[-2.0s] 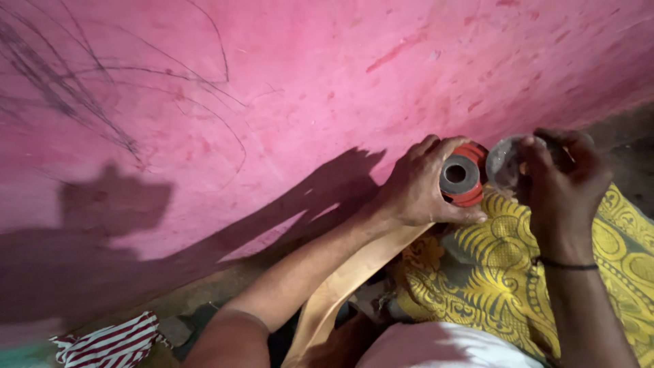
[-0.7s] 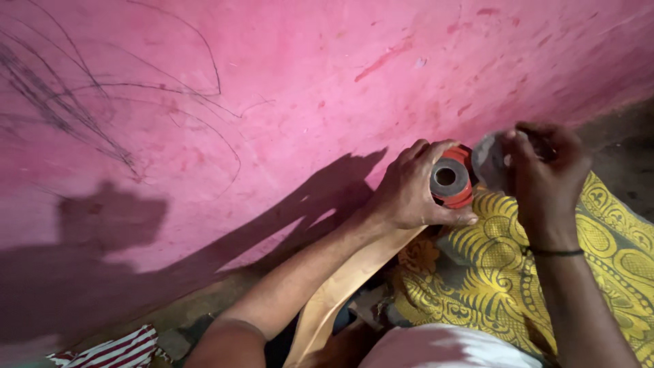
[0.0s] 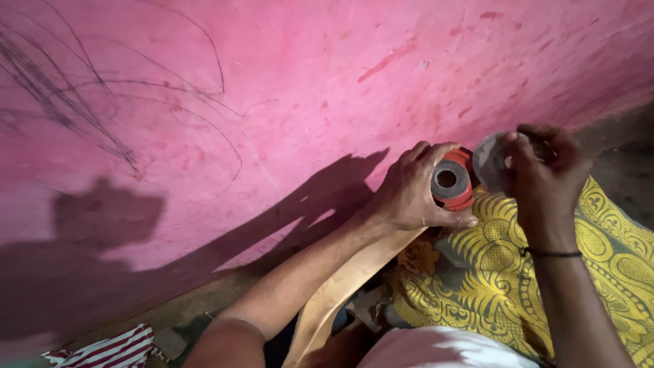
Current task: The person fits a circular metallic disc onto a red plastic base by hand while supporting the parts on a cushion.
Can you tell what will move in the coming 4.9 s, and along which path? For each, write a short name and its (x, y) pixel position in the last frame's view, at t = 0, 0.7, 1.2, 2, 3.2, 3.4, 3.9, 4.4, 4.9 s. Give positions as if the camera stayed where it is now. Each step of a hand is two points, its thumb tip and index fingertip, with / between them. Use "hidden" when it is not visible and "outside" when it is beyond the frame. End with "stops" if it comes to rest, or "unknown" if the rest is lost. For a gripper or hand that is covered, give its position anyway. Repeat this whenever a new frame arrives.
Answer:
right hand: (514, 133)/(519, 127) (516, 136)/(521, 132) (518, 147)/(524, 143) (515, 130)/(517, 125) (511, 135)/(514, 132) (511, 137)/(515, 132) (513, 139)/(517, 136) (512, 146)/(516, 140) (511, 132)/(512, 128)

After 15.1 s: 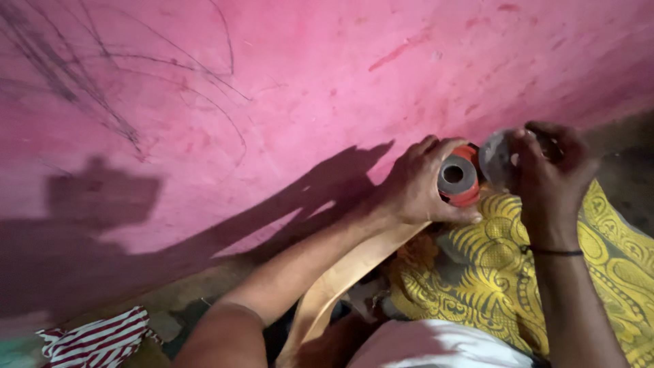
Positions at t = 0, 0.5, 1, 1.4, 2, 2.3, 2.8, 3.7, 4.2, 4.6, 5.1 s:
right hand: (522, 133)/(525, 128) (529, 142)/(535, 138) (523, 132)/(525, 127) (523, 129)/(525, 126) (522, 134)/(525, 129) (524, 138)/(528, 133) (523, 134)/(526, 130) (525, 139)/(531, 132) (523, 132)/(527, 127) (521, 138)/(526, 134) (522, 140)/(526, 136)

